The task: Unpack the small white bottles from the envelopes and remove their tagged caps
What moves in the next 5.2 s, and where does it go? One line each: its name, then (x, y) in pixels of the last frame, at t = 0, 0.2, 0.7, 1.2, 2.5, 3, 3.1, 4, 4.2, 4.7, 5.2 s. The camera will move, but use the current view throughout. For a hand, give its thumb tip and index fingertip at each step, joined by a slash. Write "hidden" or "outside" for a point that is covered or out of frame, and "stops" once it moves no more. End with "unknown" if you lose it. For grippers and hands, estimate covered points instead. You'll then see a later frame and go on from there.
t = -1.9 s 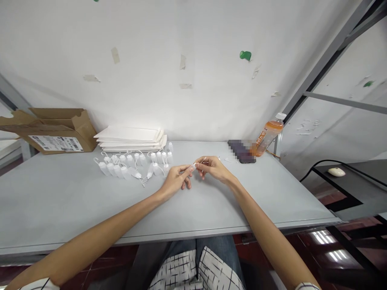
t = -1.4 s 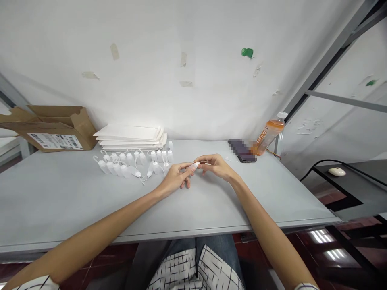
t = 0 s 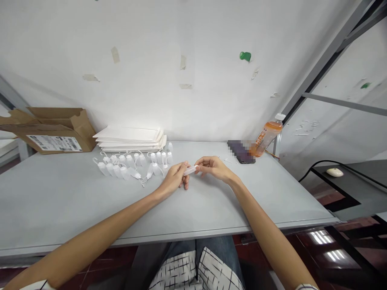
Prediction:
small white plastic bottle: (190, 171) (189, 167) (192, 168) (189, 168) (194, 171) (199, 172) (197, 172) (192, 172) (192, 170) (192, 167) (195, 167)
small white bottle cap: (197, 168) (196, 166) (198, 166) (198, 165) (220, 161) (216, 159) (216, 158) hidden hidden hidden hidden
left hand: (189, 161)/(192, 171) (194, 167)/(193, 166) (191, 164)/(190, 175) (193, 169)/(191, 166) (194, 172)/(195, 169) (196, 174)/(198, 169) (195, 174)/(197, 169) (194, 173)/(196, 168) stops
right hand: (196, 168)/(194, 168) (196, 165)/(196, 168) (197, 168)/(196, 166) (198, 169)/(197, 166) (222, 164)/(223, 165) (217, 161)/(216, 160) (218, 161)/(218, 158) (195, 166)/(195, 172) (196, 164)/(196, 171) (200, 165)/(198, 164) (201, 163)/(201, 164)

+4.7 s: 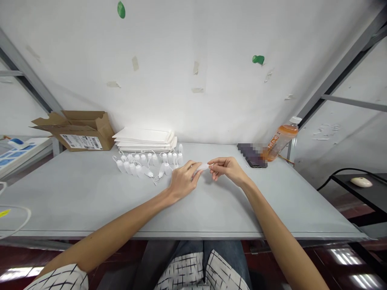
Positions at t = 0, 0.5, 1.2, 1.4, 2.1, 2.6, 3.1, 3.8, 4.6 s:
left hand: (201, 169)/(203, 165) (203, 171)/(204, 168) (204, 168)/(206, 165) (204, 169)/(205, 166) (205, 168)/(201, 177) (206, 167)/(201, 177) (205, 168)/(202, 177) (204, 167)/(202, 175) (206, 166)/(200, 178)

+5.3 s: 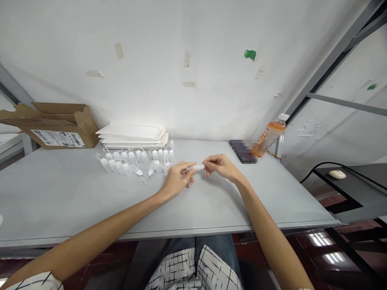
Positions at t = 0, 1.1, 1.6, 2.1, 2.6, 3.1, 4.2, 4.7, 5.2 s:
small white plastic bottle: (197, 168) (199, 170) (199, 170) (197, 167) (209, 161) stops
thin white cap strap: (204, 166) (227, 161) stops
left hand: (197, 170)/(198, 166) (200, 173)/(200, 171) (199, 172)/(199, 171) (198, 170)/(198, 167) (195, 171)/(198, 168) (196, 172)/(199, 171) (195, 174)/(199, 173) stops
right hand: (203, 163)/(203, 169) (230, 161)/(228, 162) (234, 149)/(233, 152) (201, 168)/(200, 166) (214, 158)/(216, 158) (211, 162)/(210, 158) (214, 157)/(213, 151) (211, 155)/(212, 150) (211, 156)/(211, 151)

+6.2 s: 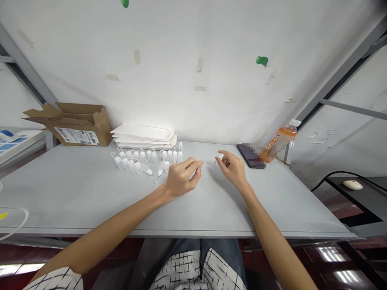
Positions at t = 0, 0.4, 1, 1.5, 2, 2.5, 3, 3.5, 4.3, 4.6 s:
small white plastic bottle: (175, 160) (175, 160) (175, 160) (176, 170) (175, 170) (196, 160) (193, 162) (193, 167) stops
small white bottle cap: hidden hidden hidden (179, 165) (179, 165) (201, 156) (196, 159) (197, 163) stops
left hand: (198, 167)/(203, 167) (171, 139)/(175, 140) (170, 139)/(174, 139) (170, 140)/(174, 141) (172, 142)/(176, 143) (190, 159)/(191, 158) (195, 164)/(195, 158) (198, 167)/(197, 164) (197, 167)/(198, 164) (197, 164)/(200, 165)
right hand: (217, 158)/(217, 153) (194, 167)/(192, 163) (178, 163)/(176, 157) (179, 166)/(177, 165) (179, 165)/(175, 167) (204, 153)/(205, 156) (198, 156)/(199, 161) (198, 159)/(199, 163) stops

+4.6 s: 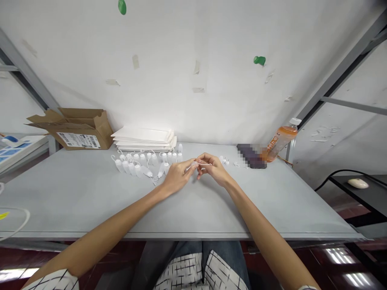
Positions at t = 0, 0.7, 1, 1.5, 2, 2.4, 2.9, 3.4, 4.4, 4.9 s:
small white bottle cap: (197, 164) hidden hidden hidden hidden hidden hidden (199, 160) (202, 158) (235, 148)
right hand: (197, 161)/(198, 164) (197, 162)/(197, 163) (197, 163)/(197, 164) (197, 160)/(199, 164) (198, 163)/(198, 162) (199, 163)/(197, 160) (198, 162)/(197, 161) (199, 163)/(199, 159) (203, 160)/(203, 151) (233, 150)/(233, 147)

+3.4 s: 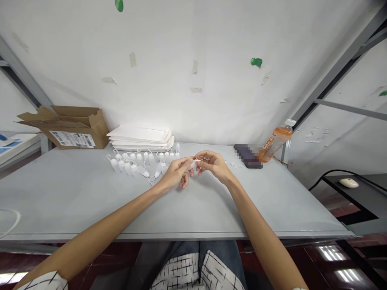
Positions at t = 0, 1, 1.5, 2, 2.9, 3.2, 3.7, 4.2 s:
small white bottle cap: (196, 160) (200, 158) (232, 148) (228, 164) (227, 165) (227, 165) hidden hidden
left hand: (195, 159)/(198, 162) (194, 160)/(199, 162) (194, 158)/(198, 162) (197, 162)/(201, 166) (197, 164)/(201, 164) (198, 168)/(197, 156) (198, 169)/(199, 163) (202, 168)/(203, 166)
right hand: (197, 163)/(196, 159) (200, 160)/(200, 151) (230, 150)/(230, 147) (227, 166)/(227, 165) (220, 153)/(224, 166) (198, 164)/(200, 171) (205, 158)/(203, 167) (211, 154)/(207, 163)

